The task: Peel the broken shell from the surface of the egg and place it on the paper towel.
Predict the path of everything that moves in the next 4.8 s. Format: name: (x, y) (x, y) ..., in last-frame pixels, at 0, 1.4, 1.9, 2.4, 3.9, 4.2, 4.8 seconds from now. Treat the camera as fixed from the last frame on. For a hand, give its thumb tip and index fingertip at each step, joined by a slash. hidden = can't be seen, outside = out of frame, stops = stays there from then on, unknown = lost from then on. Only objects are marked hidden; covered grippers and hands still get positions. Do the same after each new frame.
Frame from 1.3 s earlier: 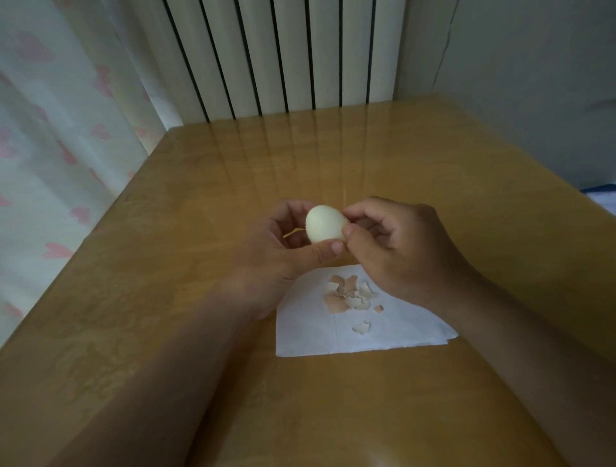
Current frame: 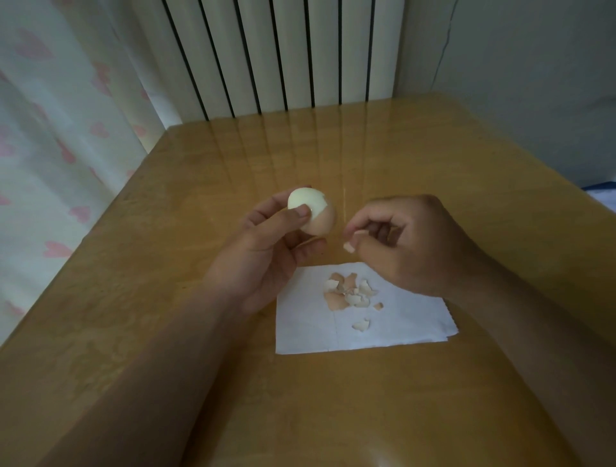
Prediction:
boiled egg: (311, 211) (322, 228) (321, 225) (322, 226) (323, 227) (326, 232) (312, 218)
small eggshell fragment: hidden hidden hidden hidden (338, 209) (354, 206) (338, 276)
left hand: (309, 210)/(316, 192) (342, 241)/(329, 217) (341, 239)/(328, 216) (339, 241)/(324, 209) (339, 242)/(324, 208) (339, 250)/(329, 211) (324, 236)/(313, 199)
right hand: (353, 235)/(348, 243) (347, 215)/(336, 216) (346, 212)/(334, 204) (358, 203)/(347, 205) (354, 206)/(345, 212) (368, 197)/(359, 209) (338, 270)/(341, 276)

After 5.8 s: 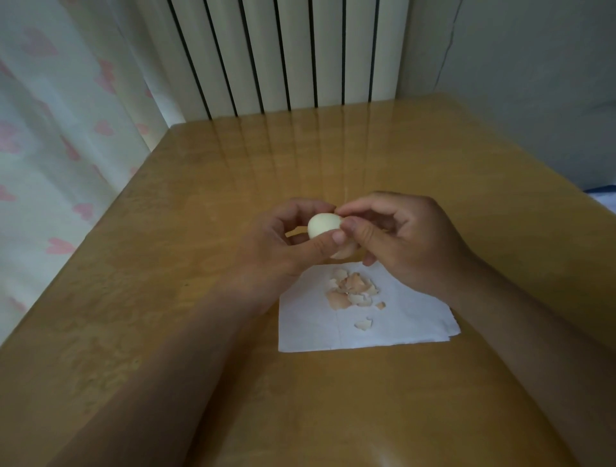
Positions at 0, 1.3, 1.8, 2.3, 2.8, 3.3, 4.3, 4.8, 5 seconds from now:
boiled egg: (328, 231) (316, 214) (335, 231) (329, 234) (326, 231) (328, 231) (316, 224) (325, 228) (325, 228)
left hand: (349, 236)/(335, 215) (310, 210)/(315, 195) (350, 246)/(336, 216) (346, 243)/(336, 225) (348, 241)/(331, 218) (352, 247)/(333, 217) (328, 229)/(322, 208) (338, 248)/(334, 211) (344, 251)/(336, 209)
right hand: (345, 217)/(335, 207) (363, 234)/(345, 237) (348, 220)/(340, 212) (352, 221)/(336, 218) (346, 218)/(340, 211) (347, 215)/(338, 212) (340, 266)/(352, 270) (338, 234)/(336, 203) (340, 225)/(335, 200)

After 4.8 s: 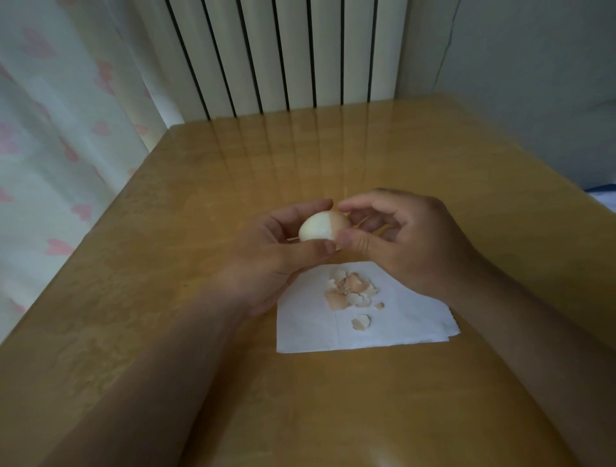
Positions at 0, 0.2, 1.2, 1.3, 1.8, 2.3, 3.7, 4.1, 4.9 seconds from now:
boiled egg: (323, 228) (324, 229) (310, 217) (311, 217) (330, 233) (333, 236) (326, 231) (307, 220) (330, 237)
left hand: (337, 249)/(332, 211) (342, 252)/(334, 209) (331, 231)/(314, 199) (327, 226)/(315, 199) (327, 223)/(339, 214) (339, 226)/(344, 221) (329, 225)/(335, 206) (309, 207)/(315, 196) (349, 249)/(338, 224)
right hand: (336, 234)/(334, 204) (338, 225)/(333, 200) (357, 258)/(333, 261) (351, 267)/(335, 272) (339, 224)/(339, 196) (349, 210)/(336, 194) (369, 191)/(359, 197) (352, 243)/(336, 235) (350, 219)/(335, 213)

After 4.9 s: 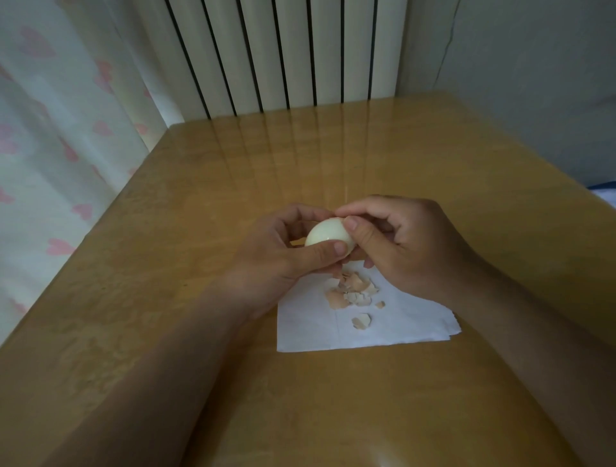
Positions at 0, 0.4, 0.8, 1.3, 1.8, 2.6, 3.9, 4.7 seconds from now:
boiled egg: (330, 236) (326, 232) (312, 219) (292, 204) (296, 208) (326, 222) (306, 210) (321, 221)
large cup-shaped eggshell piece: hidden (354, 225) (357, 213) (342, 233) (351, 287) (359, 300) stops
left hand: (350, 248)/(339, 223) (330, 236)/(335, 215) (304, 219)/(323, 192) (273, 179)/(303, 199) (275, 178)/(314, 208) (302, 188)/(360, 225) (286, 179)/(325, 212) (346, 237)/(323, 202)
right hand: (351, 217)/(335, 212) (363, 207)/(345, 208) (371, 194)/(352, 199) (351, 245)/(339, 224) (347, 306)/(331, 273) (341, 216)/(340, 200) (346, 286)/(349, 282) (347, 218)/(372, 267)

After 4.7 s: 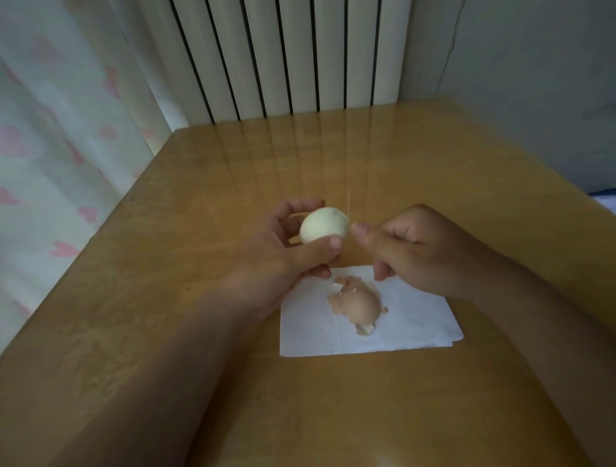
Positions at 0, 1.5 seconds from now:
left hand: (349, 243)/(327, 207) (324, 237)/(324, 200)
right hand: (351, 224)/(374, 273) (372, 196)/(386, 253)

